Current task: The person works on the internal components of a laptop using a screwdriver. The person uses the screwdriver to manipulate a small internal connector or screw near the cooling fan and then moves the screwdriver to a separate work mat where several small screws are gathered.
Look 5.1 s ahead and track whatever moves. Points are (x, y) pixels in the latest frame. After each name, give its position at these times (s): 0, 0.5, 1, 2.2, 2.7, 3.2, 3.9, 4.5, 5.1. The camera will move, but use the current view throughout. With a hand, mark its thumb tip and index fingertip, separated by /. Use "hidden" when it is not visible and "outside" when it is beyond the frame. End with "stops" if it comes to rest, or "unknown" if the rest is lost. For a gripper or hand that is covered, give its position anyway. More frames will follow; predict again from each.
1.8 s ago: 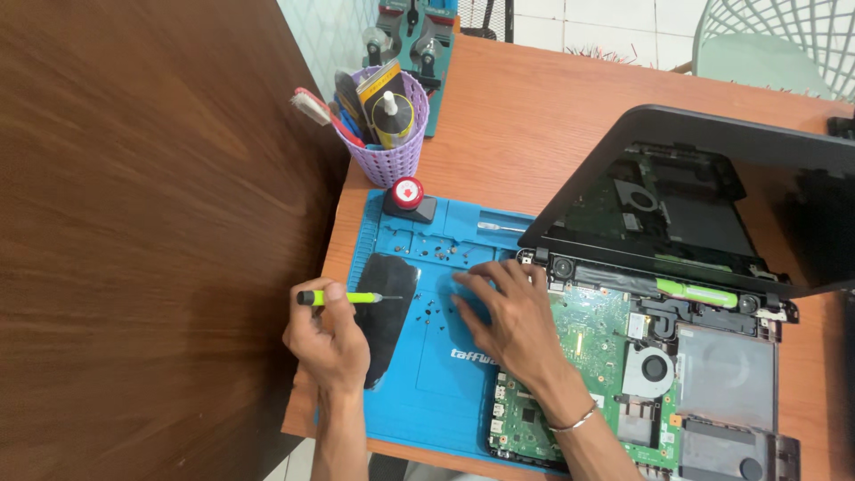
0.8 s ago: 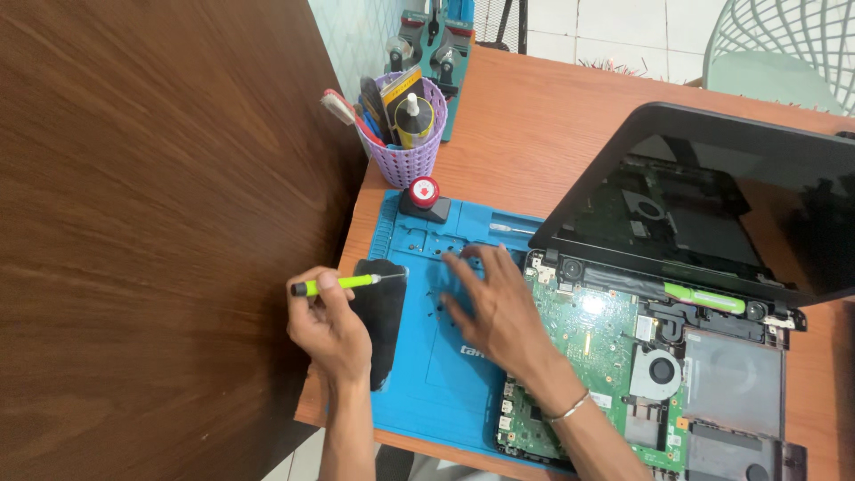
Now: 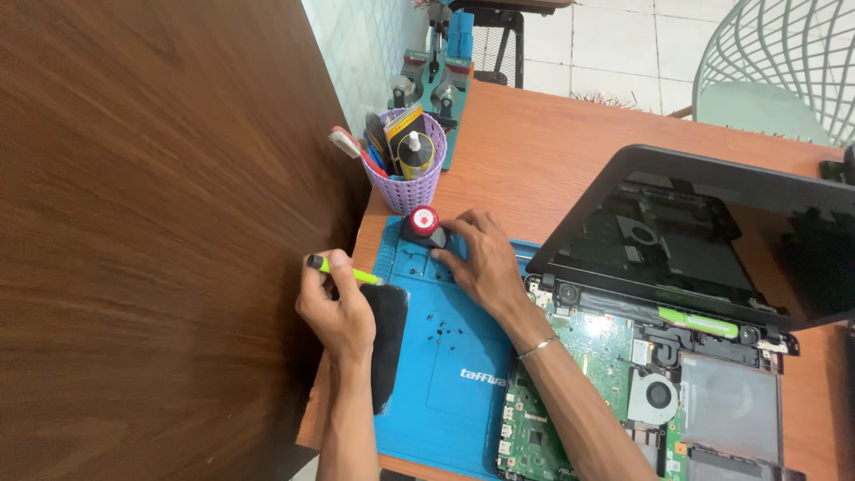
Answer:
neon green screwdriver: (350, 273) (344, 299) (331, 297) (355, 284) stops
red-topped black stamp: (423, 227) (389, 242) (363, 253) (375, 227) (372, 227) (377, 229) (373, 226) (363, 224) (371, 225)
left hand: (335, 254)/(345, 260) (333, 272)/(338, 282) (332, 270)/(348, 266) (349, 251)/(364, 242) (348, 250)/(362, 239) (357, 248)/(368, 241) (354, 245)/(368, 235) (348, 245)/(359, 235) (351, 247)/(367, 237)
right hand: (433, 256)/(441, 225) (408, 261)/(404, 230) (391, 261)/(378, 232) (396, 250)/(400, 212) (410, 253)/(413, 218) (426, 255)/(431, 225) (444, 267)/(449, 228) (443, 266)/(449, 229) (408, 273)/(404, 235)

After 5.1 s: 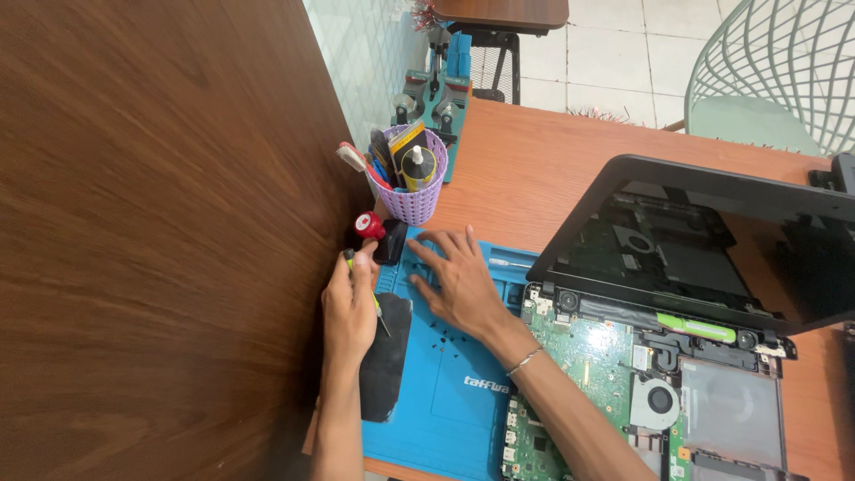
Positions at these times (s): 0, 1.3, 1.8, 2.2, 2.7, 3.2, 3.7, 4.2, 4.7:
neon green screwdriver: (366, 287) (359, 288) (388, 282) stops
blue mat compartment lid: (443, 251) (443, 251) (443, 251) (444, 249) (445, 244) (450, 230) (452, 216) stops
blue mat compartment lid: hidden hidden hidden hidden hidden hidden hidden (465, 247) (470, 230)
left hand: (360, 254)/(374, 245) (350, 255)/(365, 246) (384, 251)/(400, 255) (383, 250)/(402, 263) (384, 248)/(403, 260) (382, 249)/(402, 261) (380, 255)/(399, 264) stops
right hand: (415, 280)/(410, 243) (415, 282)/(408, 248) (444, 275)/(447, 239) (450, 273)/(451, 254) (451, 254)/(454, 248) (463, 228)/(461, 224) (467, 240)/(476, 203) (474, 262)/(476, 251) (476, 228)/(477, 221)

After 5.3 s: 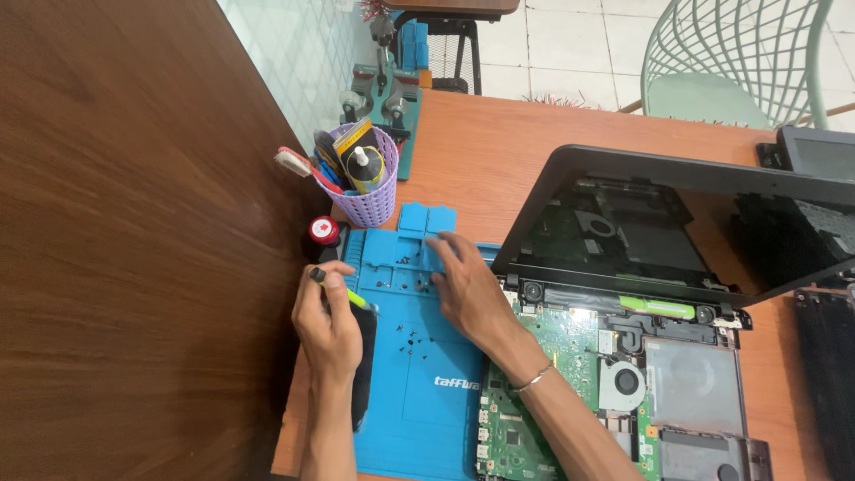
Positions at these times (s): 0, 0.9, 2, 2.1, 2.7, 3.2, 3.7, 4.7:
neon green screwdriver: (347, 293) (380, 245) (376, 242) (375, 244) (374, 246) (347, 252) (341, 251) (388, 240)
blue mat compartment lid: (379, 247) (379, 247) (379, 247) (379, 247) (379, 247) (387, 248) (390, 225) (389, 228)
left hand: (332, 271)/(349, 272) (373, 233)/(373, 235) (370, 231)/(369, 237) (370, 234)/(370, 238) (364, 237)/(366, 241) (335, 230)/(336, 238) (328, 232)/(330, 236) (384, 223)/(382, 226)
right hand: (438, 277)/(429, 237) (436, 283)/(434, 250) (441, 279)/(437, 244) (439, 277)/(435, 244) (418, 261)/(418, 248) (390, 265)/(400, 232) (409, 224)/(405, 218) (426, 272)/(421, 245)

